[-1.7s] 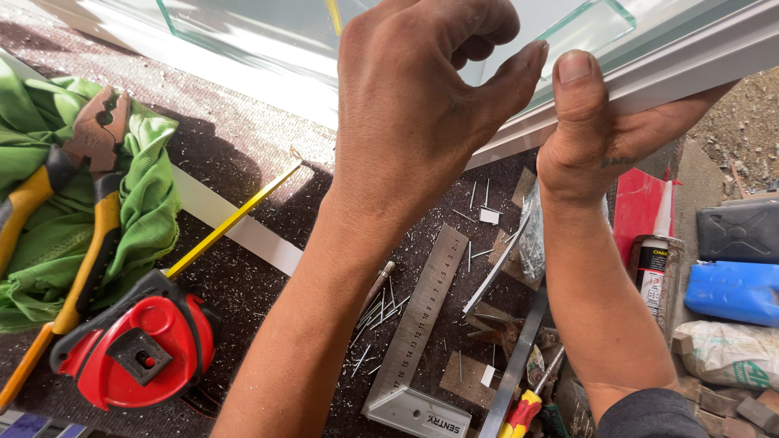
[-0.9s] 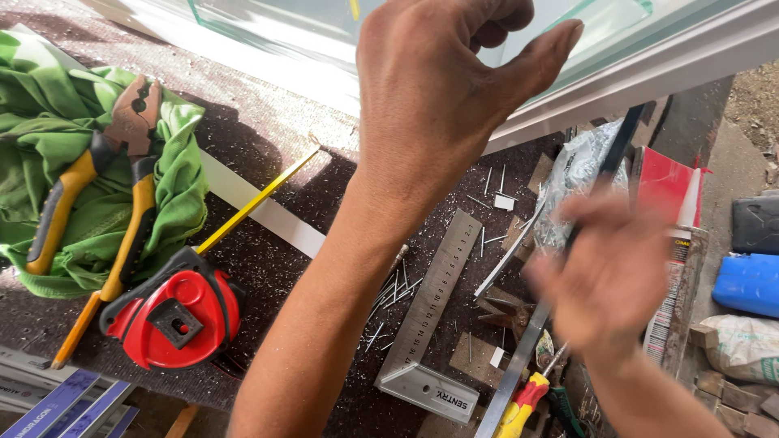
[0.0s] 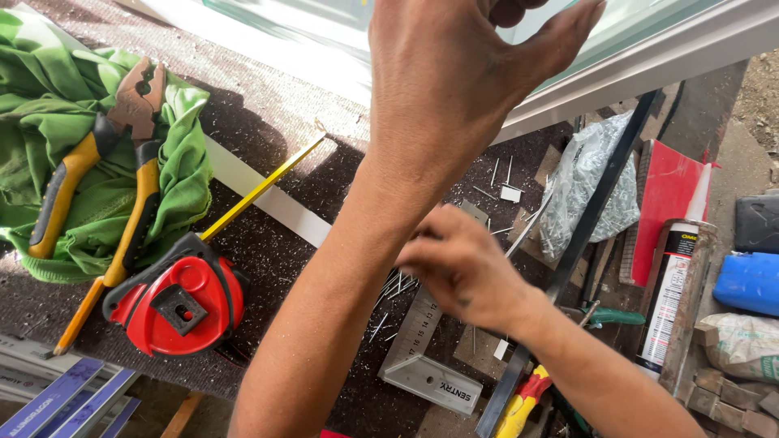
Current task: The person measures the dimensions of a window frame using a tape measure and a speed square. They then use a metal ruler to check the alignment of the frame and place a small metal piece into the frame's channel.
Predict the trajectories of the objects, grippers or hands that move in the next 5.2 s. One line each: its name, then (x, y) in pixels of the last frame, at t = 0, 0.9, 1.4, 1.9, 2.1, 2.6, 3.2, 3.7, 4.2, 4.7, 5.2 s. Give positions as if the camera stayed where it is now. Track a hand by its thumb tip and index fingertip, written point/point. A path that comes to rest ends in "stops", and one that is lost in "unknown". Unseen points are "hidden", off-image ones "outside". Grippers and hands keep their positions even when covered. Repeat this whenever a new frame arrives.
long flexible grey-white strip: (531, 223) (531, 223) (531, 223) (531, 223) (531, 223) (531, 223) (673, 127) (689, 140) (549, 239) (653, 246) (771, 263)
short white strip: hidden hidden hidden hidden hidden hidden hidden hidden (528, 227) (512, 268) (554, 253)
thin brown metal-tipped rod: hidden hidden (506, 176) (500, 206) stops
left hand: (593, 12)/(544, 12) (594, 17)/(548, 12) (576, 10)/(545, 16) (564, 37)/(505, 69) (583, 24)/(540, 48) (609, 11)/(574, 15) (607, 12)/(560, 10) (599, 16)/(548, 12) (604, 12)/(557, 3) (611, 11)/(575, 12) (572, 259)/(555, 224)
right hand: (405, 259)/(388, 257) (445, 175)/(450, 174) (524, 238)/(526, 221) (618, 231)/(619, 218) (572, 254)/(569, 237) (570, 119)/(580, 111) (673, 101)/(701, 82) (643, 145)/(753, 123) (555, 162)/(568, 172) (585, 211)/(600, 205) (643, 231)/(644, 220)

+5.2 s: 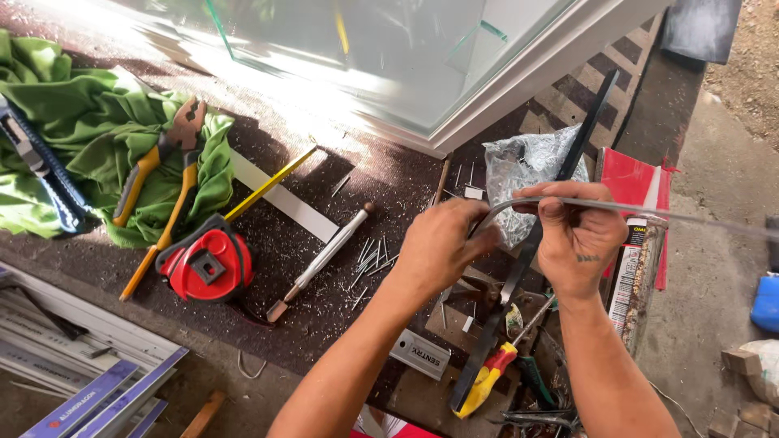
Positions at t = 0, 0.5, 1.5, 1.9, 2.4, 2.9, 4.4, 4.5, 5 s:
long flexible grey-white strip: (627, 209) (647, 212) (433, 112) (449, 143) (446, 146) (427, 131) (423, 121) stops
short white strip: (482, 224) (471, 230) (450, 241) stops
left hand: (501, 229)/(489, 203) (498, 224)/(486, 182) (422, 142)/(420, 116) (425, 181)/(426, 172) (418, 203)/(423, 189) (406, 196)/(415, 179) (406, 188)/(412, 165) (406, 188)/(411, 164) (406, 187)/(412, 157)
right hand: (546, 198)/(552, 192) (620, 220)/(590, 233) (442, 182)/(438, 162) (476, 150)/(455, 150) (471, 109)/(451, 145) (483, 109)/(496, 96) (511, 99)/(536, 40) (513, 98)/(536, 41) (505, 101)/(540, 36)

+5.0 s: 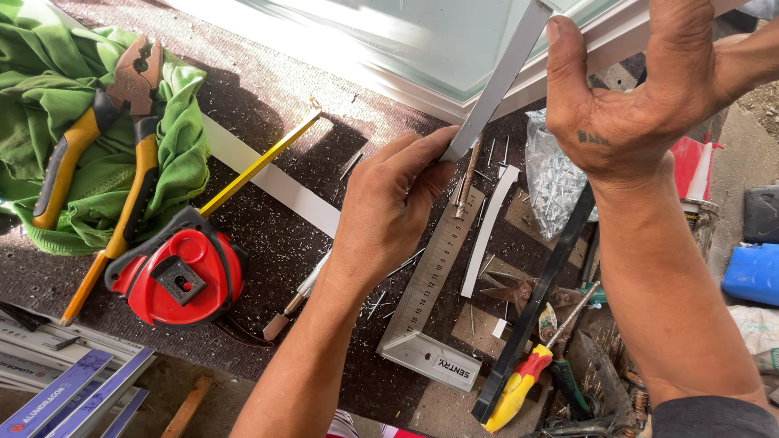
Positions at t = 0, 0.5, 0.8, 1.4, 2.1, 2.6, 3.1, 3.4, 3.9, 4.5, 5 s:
red and black tape measure: (178, 273) (178, 273) (178, 273) (178, 273) (178, 273) (178, 273) (178, 273) (178, 273) (178, 273) (180, 287) outside
long flexible grey-white strip: (495, 85) (482, 109) (482, 109) (486, 109) (484, 109) (484, 110) (483, 111) (483, 115) (483, 128) stops
left hand: (452, 169)/(459, 131) (447, 199)/(442, 133) (408, 209)/(424, 158) (414, 208)/(423, 186) (412, 208)/(421, 185) (410, 208)/(417, 191) (410, 209)/(415, 192) (399, 219)/(416, 181) (336, 256)/(316, 201) (243, 305)/(119, 253) outside/(311, 432)
right hand: (574, 59)/outside (575, 56)/outside (574, 56)/outside (578, 52)/outside (579, 51)/outside (580, 48)/outside (573, 52)/outside (578, 69)/outside (585, 351)/(609, 329) outside (360, 407)/(351, 399)

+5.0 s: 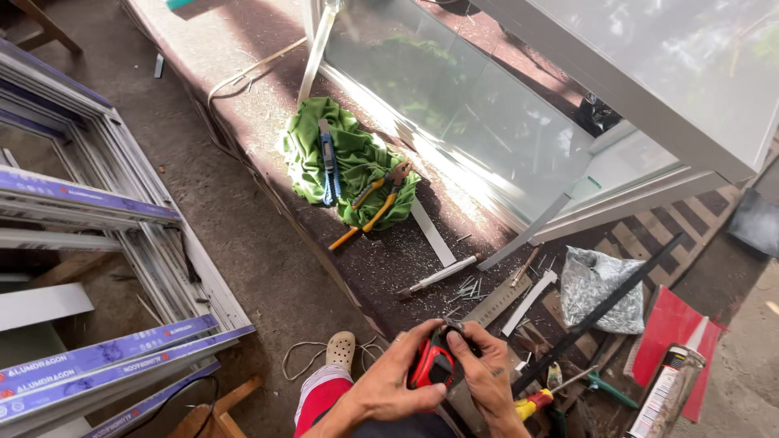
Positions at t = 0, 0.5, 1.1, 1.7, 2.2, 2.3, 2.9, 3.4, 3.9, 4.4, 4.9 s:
red and black tape measure: (435, 361) (486, 383) (507, 323) (517, 319) (525, 335) (525, 337) (491, 352) (440, 326) (407, 238) stops
left hand: (441, 391)/(433, 319) (502, 392)/(490, 351) (509, 296)/(517, 305) (527, 291)/(530, 298) (532, 301)/(531, 303) (532, 302)/(530, 304) (506, 344)/(507, 327) (460, 329)/(433, 272) (467, 239)/(460, 206) (561, 214)/(560, 198) (491, 256)/(512, 247)
right hand: (447, 337)/(442, 335) (693, 242)/(696, 239) (628, 189)/(628, 192) (643, 189)/(631, 189) (681, 209)/(665, 203) (682, 210)/(666, 204) (677, 240)/(680, 230) (509, 311)/(510, 305) (630, 217)/(703, 212) (629, 212)/(688, 202) (626, 212)/(666, 202)

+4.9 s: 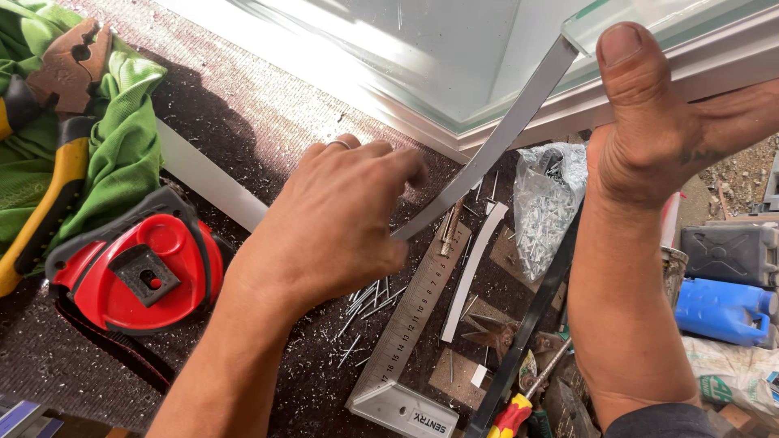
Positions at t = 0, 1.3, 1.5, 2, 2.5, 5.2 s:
left hand: (372, 229)/(410, 191) (368, 220)/(387, 246) (365, 222)/(380, 249) (368, 229)/(385, 244) stops
right hand: (638, 61)/(754, 23) (640, 51)/(674, 39) (639, 51)/(680, 35) (637, 63)/(732, 26) (708, 66)/outside (612, 61)/(689, 19)

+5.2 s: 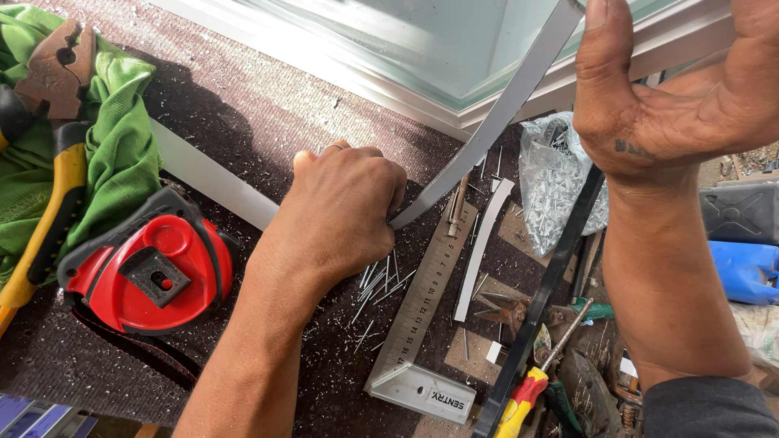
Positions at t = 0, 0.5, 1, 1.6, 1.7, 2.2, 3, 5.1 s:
red and black tape measure: (151, 268) (151, 268) (151, 268) (151, 268) (151, 268) (144, 303) (410, 372) (510, 253)
long flexible grey-white strip: (497, 122) (494, 122) (494, 123) (488, 138) stops
left hand: (368, 219)/(383, 226) (365, 216)/(380, 226) (373, 222)/(382, 220) (211, 255)/(156, 175) (168, 278)/(52, 197) (240, 281)/(64, 206) (461, 369)/(393, 205) (569, 180)/(519, 146)

